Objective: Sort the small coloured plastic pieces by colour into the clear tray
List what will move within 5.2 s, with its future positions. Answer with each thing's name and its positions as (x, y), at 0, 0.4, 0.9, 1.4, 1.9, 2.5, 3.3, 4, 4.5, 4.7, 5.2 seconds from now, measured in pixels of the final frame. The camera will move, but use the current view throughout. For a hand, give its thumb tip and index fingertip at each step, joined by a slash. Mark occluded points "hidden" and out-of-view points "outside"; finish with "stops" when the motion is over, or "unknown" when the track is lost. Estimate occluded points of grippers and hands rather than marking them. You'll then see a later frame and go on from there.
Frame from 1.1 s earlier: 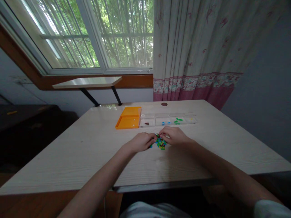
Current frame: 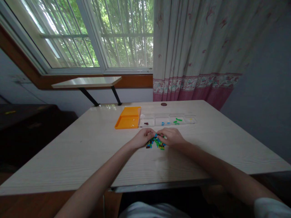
blue plastic piece: (156, 135) (156, 135) (157, 134) (157, 132) (167, 122) (167, 122) (167, 118) (165, 124) stops
white plastic piece: hidden hidden hidden hidden hidden hidden hidden (156, 134) (156, 134) (156, 134) (149, 127)
left hand: (157, 134)/(155, 137) (157, 134)/(155, 137) (156, 137)/(156, 137) (153, 136)/(154, 135) (143, 142)/(143, 140) (144, 137)/(148, 136) (145, 136)/(146, 137) (155, 135)/(155, 135) (156, 136)/(156, 136) (156, 136)/(156, 136) (149, 127)/(150, 127)
right hand: (158, 136)/(157, 135) (158, 136)/(157, 136) (158, 135)/(158, 135) (160, 133)/(159, 132) (169, 124)/(168, 122) (170, 124)/(169, 121) (170, 120)/(169, 118) (158, 135)/(157, 135) (157, 136)/(157, 136) (156, 136)/(157, 137) (167, 135)/(166, 135)

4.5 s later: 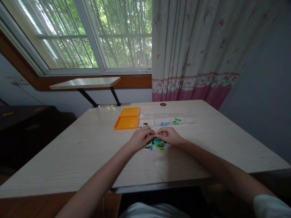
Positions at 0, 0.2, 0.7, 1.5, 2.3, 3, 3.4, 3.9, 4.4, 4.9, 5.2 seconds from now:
white plastic piece: (156, 134) (156, 134) (148, 127) (141, 123) (133, 120) stops
brown plastic piece: hidden hidden hidden hidden hidden (158, 136) (158, 135) (153, 129) (149, 124) (148, 124) (143, 121)
left hand: (155, 136)/(156, 136) (155, 136)/(156, 136) (148, 128)/(149, 127) (143, 123)/(142, 123) (143, 128)/(144, 127) (156, 139)/(157, 137) (156, 137)/(157, 137) (152, 131)/(153, 130) (147, 126)/(148, 125) (146, 126)/(147, 125) (142, 123)/(142, 122)
right hand: (156, 136)/(156, 137) (156, 136)/(157, 137) (167, 135)/(165, 135) (167, 144)/(167, 141) (167, 143)/(166, 142) (159, 138)/(161, 140) (159, 136)/(160, 139) (164, 134)/(163, 135) (166, 140)/(162, 138) stops

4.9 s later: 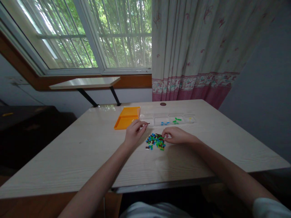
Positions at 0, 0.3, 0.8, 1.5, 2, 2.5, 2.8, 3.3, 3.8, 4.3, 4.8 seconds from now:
brown plastic piece: (148, 124) (143, 121) (141, 124) stops
green plastic piece: hidden hidden hidden hidden (157, 136) (156, 134) (157, 134) (163, 128) (168, 124) (168, 124) (178, 115)
left hand: (146, 125)/(147, 125) (142, 123)/(142, 122) (138, 123)/(137, 123) (156, 138)/(157, 136) (155, 138)/(156, 136) (155, 136)/(155, 135) (155, 136)/(155, 135) (152, 132)/(152, 133) (149, 135)/(154, 133) (149, 135)/(153, 133) (149, 135)/(151, 133)
right hand: (166, 140)/(163, 138) (166, 139)/(163, 138) (166, 140)/(164, 138) (159, 136)/(160, 138) (157, 135)/(158, 136) (159, 136)/(157, 133) (159, 136)/(157, 134) (164, 130)/(162, 128) (168, 125)/(167, 123) (169, 125)/(167, 123) (178, 116)/(177, 115)

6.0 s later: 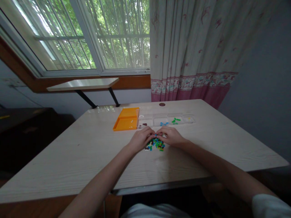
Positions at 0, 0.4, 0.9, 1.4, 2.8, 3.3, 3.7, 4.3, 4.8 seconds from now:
blue plastic piece: (156, 134) (157, 132) (167, 122) (166, 122) hidden hidden hidden hidden hidden
white plastic piece: hidden hidden hidden hidden hidden (155, 134) (156, 134) (156, 133) (149, 127)
left hand: (155, 137)/(155, 136) (154, 135)/(154, 133) (148, 135)/(153, 133) (148, 135)/(152, 134) (151, 133)/(151, 134) (154, 136)/(154, 136) (155, 136)/(155, 135) (154, 134)/(155, 134) (147, 129)/(149, 127)
right hand: (158, 137)/(156, 135) (160, 134)/(158, 132) (169, 123)/(167, 122) (169, 124)/(167, 122) (160, 131)/(159, 130) (157, 136)/(156, 135) (158, 135)/(157, 134) (159, 133)/(158, 133) (162, 134)/(156, 134)

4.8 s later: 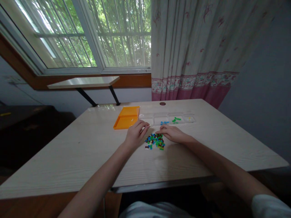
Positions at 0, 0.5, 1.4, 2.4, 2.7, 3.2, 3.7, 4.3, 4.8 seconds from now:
white plastic piece: (149, 125) (149, 125) (149, 125) (133, 122) hidden hidden hidden hidden hidden
brown plastic piece: hidden hidden hidden hidden hidden (157, 134) (151, 127) (149, 123) (140, 120)
left hand: (148, 127)/(149, 126) (148, 127)/(149, 126) (148, 128)/(149, 126) (136, 122)/(136, 122) (152, 133)/(153, 133) (155, 135)/(156, 134) (150, 129)/(149, 127) (147, 126)/(147, 125) (141, 122)/(140, 122)

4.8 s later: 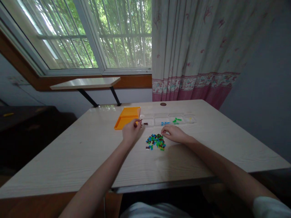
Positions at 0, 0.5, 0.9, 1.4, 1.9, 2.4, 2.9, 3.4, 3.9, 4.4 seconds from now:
white plastic piece: hidden hidden (158, 131) (157, 130) (158, 131) (157, 131) (157, 131) (153, 128) (153, 128) (135, 122)
left hand: (141, 122)/(140, 122) (145, 126)/(145, 125) (156, 133)/(156, 134) (158, 133)/(158, 134) (158, 133)/(157, 133) (157, 133)/(157, 134) (157, 133)/(156, 133) (152, 130)/(153, 130) (152, 130)/(153, 129) (138, 122)/(137, 123)

